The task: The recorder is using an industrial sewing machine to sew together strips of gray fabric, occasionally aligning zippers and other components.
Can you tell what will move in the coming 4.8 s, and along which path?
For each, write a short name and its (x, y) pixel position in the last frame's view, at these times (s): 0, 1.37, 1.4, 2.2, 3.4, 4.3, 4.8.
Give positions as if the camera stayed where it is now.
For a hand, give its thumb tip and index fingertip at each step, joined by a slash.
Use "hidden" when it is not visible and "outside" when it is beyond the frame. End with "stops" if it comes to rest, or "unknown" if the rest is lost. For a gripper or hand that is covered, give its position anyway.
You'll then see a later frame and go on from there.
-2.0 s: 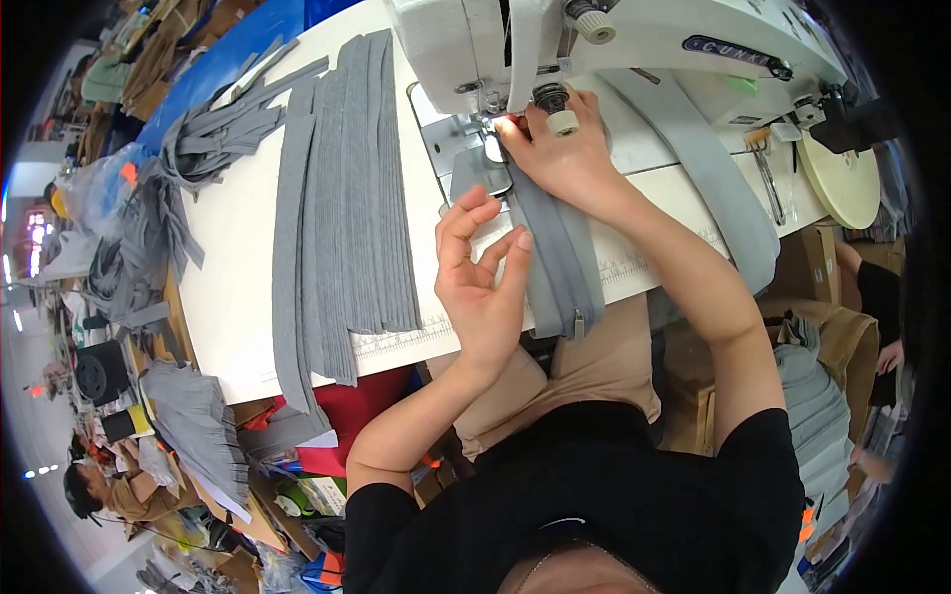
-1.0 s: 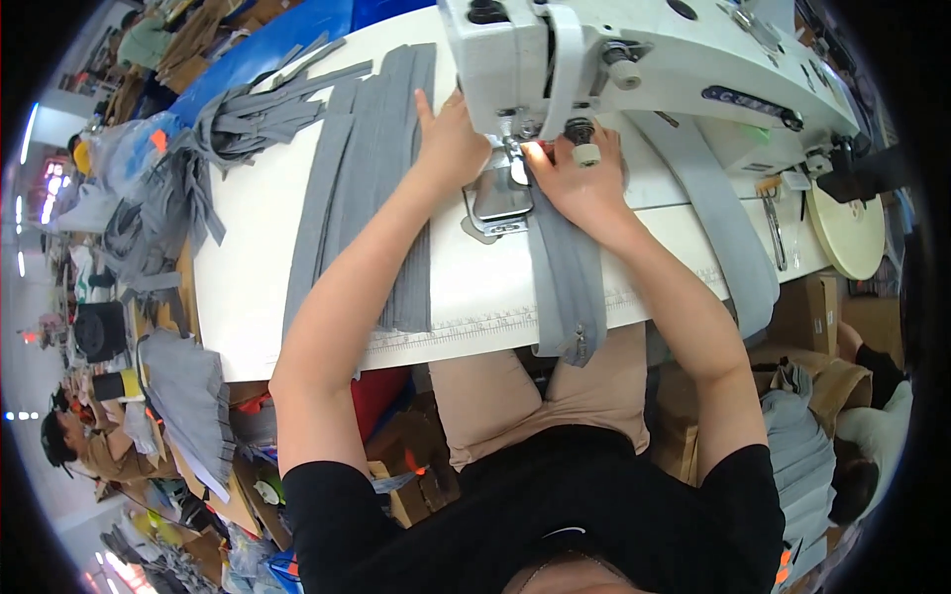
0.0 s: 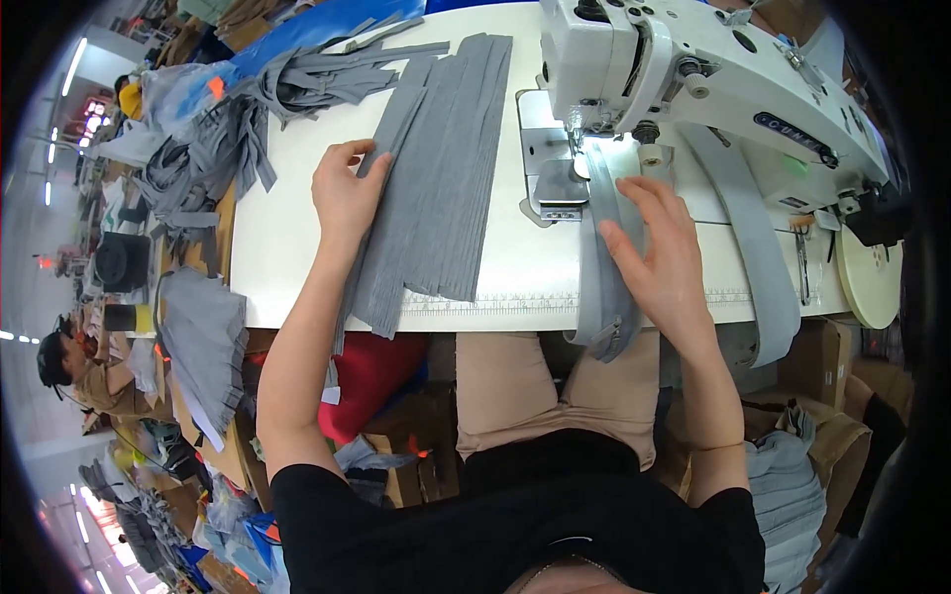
gray zipper sewn to a light gray panel: (611, 252) (617, 252) (616, 252) (631, 239) (586, 270) (593, 269) (596, 261)
narrow gray fabric strip: (377, 175) (577, 293) (578, 294) (611, 324) (577, 273) (583, 267) (583, 254)
left hand: (386, 157)/(369, 143) (571, 220)/(564, 201) (572, 225)/(563, 204) (595, 253)/(592, 249) (553, 211)/(568, 182) (561, 221)/(573, 194) (551, 177)/(555, 160)
right hand: (611, 229)/(625, 187) (610, 378)/(621, 378) (610, 378)/(621, 379) (612, 277)/(620, 264) (579, 217)/(593, 214) (584, 218)/(603, 212) (583, 204)/(606, 204)

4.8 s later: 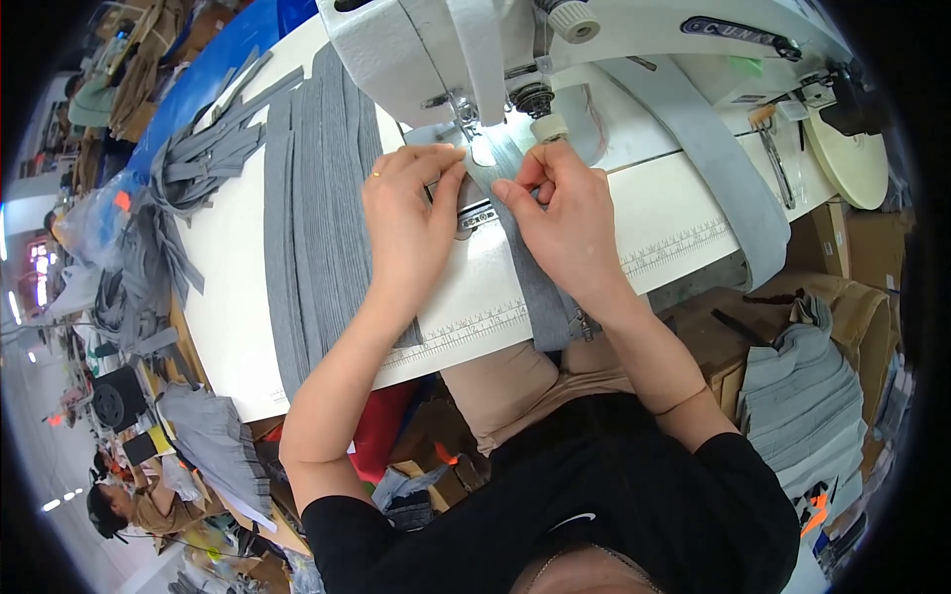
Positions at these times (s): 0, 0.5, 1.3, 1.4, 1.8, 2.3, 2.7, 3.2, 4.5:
left hand: (456, 173)/(455, 150) (460, 155)/(440, 138) (462, 152)/(440, 140) (461, 150)/(443, 146) (457, 153)/(449, 153) (460, 156)/(450, 149) (457, 137)/(448, 144) (456, 137)/(449, 135) (466, 154)/(449, 143)
right hand: (502, 190)/(527, 181) (503, 196)/(526, 192) (504, 191)/(523, 191) (503, 188)/(523, 189) (503, 180)/(525, 184) (502, 180)/(524, 184) (499, 172)/(520, 178) (497, 169)/(518, 173) (519, 129)/(548, 117)

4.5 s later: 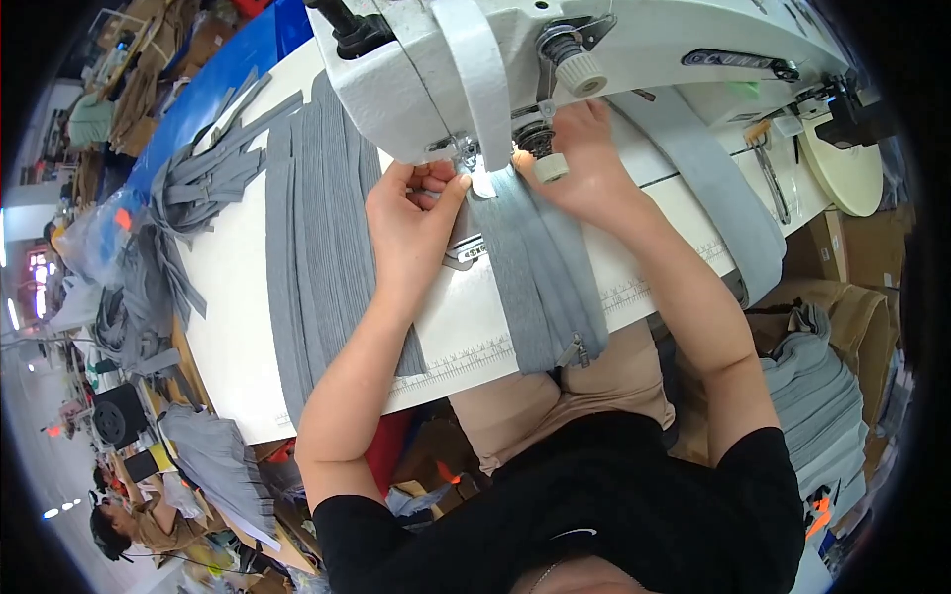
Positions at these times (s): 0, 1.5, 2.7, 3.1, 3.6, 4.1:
gray zipper sewn to a light gray panel: (553, 267) (547, 264) (545, 266) (547, 280) (570, 330) (586, 353)
narrow gray fabric strip: (511, 275) (436, 299) (487, 334) (508, 310) (531, 341) (544, 363)
left hand: (465, 183)/(447, 172) (422, 253)/(444, 270) (480, 408)/(506, 395) (538, 381)/(534, 355) (569, 406)/(575, 398) (573, 403)/(580, 396)
right hand: (517, 157)/(545, 144) (582, 361)/(601, 357) (554, 391)/(573, 395) (555, 393)/(571, 397) (586, 437)/(602, 438) (586, 458)/(603, 456)

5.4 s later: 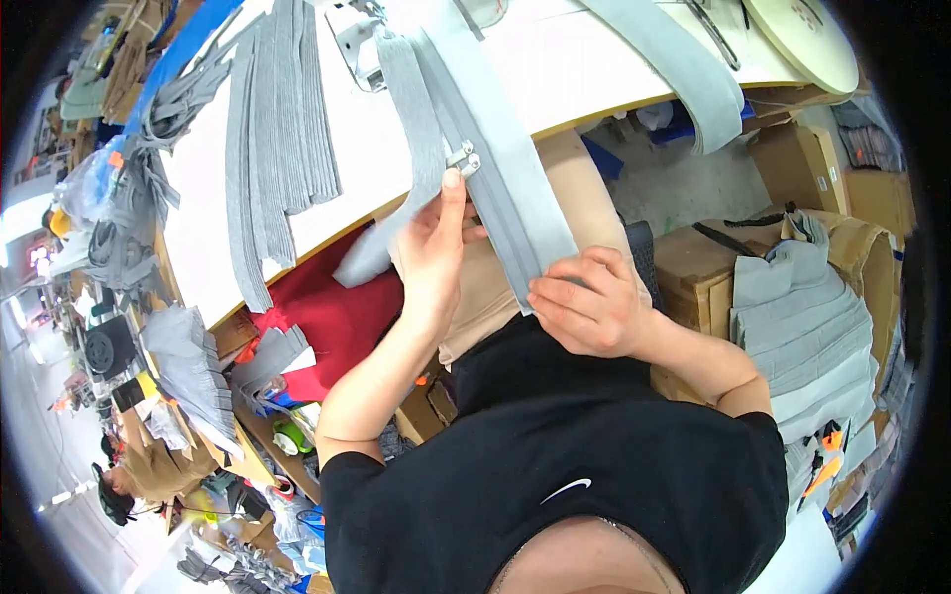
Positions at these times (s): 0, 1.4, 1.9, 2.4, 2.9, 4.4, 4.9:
gray zipper sewn to a light gray panel: (498, 156) (483, 139) (484, 120) (470, 96) (453, 71) (443, 48) (440, 36)
narrow gray fabric strip: (423, 156) (424, 123) (424, 113) (417, 107) (409, 92) (414, 68) (415, 57)
left hand: (449, 170)/(461, 173) (383, 74)/(386, 64) (389, 73)/(390, 60) (391, 75)/(390, 63) (388, 76)/(388, 62) (391, 77)/(392, 55) (398, 76)/(398, 56)
right hand: (546, 307)/(541, 299) (540, 307)/(531, 297) (529, 294)/(517, 282) (505, 245)/(494, 232) (477, 189)/(466, 174) (455, 122)/(453, 110) (456, 111)/(444, 89)

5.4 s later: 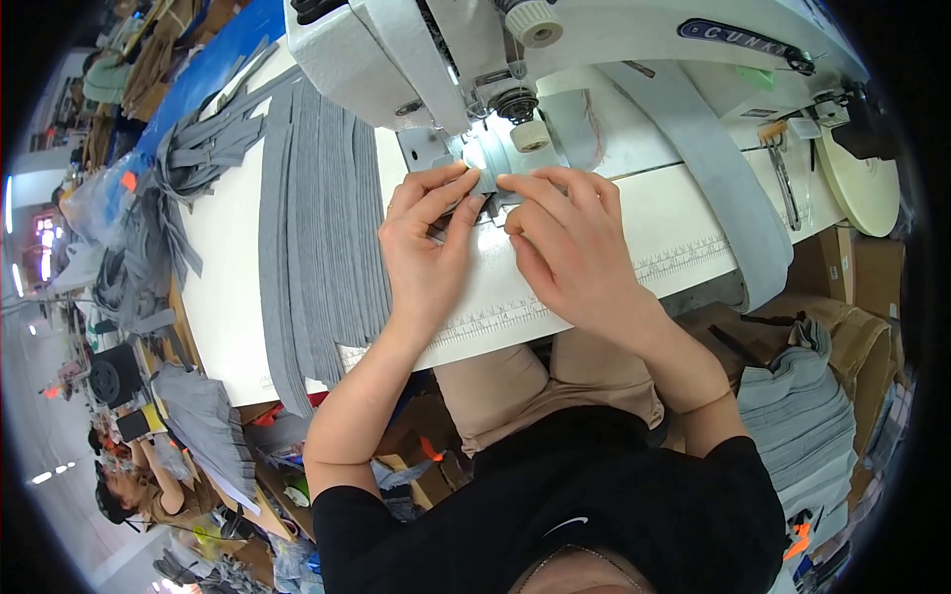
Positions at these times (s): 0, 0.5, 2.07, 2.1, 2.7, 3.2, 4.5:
gray zipper sewn to a light gray panel: (514, 154) (500, 143) (404, 167) (410, 191) (461, 243) (452, 269) hidden
narrow gray fabric strip: (481, 166) (470, 150) (364, 165) (374, 187) (422, 263) (413, 287) hidden
left hand: (475, 201)/(474, 175) (478, 200)/(470, 173) (389, 251)/(397, 230) (403, 276)/(413, 257) (393, 114)/(361, 105) (340, 176)/(353, 164) (260, 17)/(232, 17)
right hand: (528, 239)/(524, 222) (507, 223)/(513, 202) (511, 263)/(492, 217) (509, 284)/(476, 241) (520, 306)/(479, 294) (519, 305)/(479, 291) (731, 196)/(736, 184)

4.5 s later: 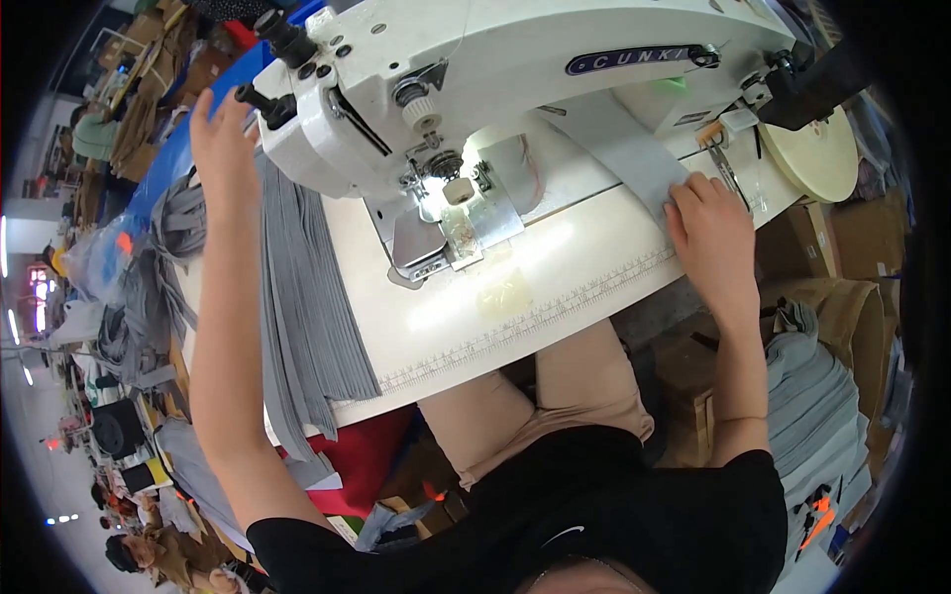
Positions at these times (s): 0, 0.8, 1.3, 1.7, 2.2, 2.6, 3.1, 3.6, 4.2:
wide light gray fabric panel: (657, 178) (575, 306) (542, 304) (548, 299) (545, 302) (515, 339) (433, 413) (527, 426) (558, 370)
gray zipper with metal pulls: hidden hidden hidden (197, 292) (209, 298) (205, 320) (307, 324) (409, 350) (518, 390)
left hand: (243, 90)/(218, 87) (576, 248)/(589, 238) (428, 263)/(436, 243) (234, 303)/(227, 310) (219, 297)/(216, 309) (205, 302)/(209, 299) (372, 328)/(372, 317) (295, 293)/(325, 270) (524, 383)/(514, 391)
right hand: (680, 206)/(683, 193) (609, 375)/(604, 350) (562, 246)/(569, 251) (558, 254)/(570, 252) (555, 260)/(564, 254) (523, 312)/(525, 302) (431, 380)/(414, 372) (536, 411)/(541, 403) (554, 337)/(552, 331)

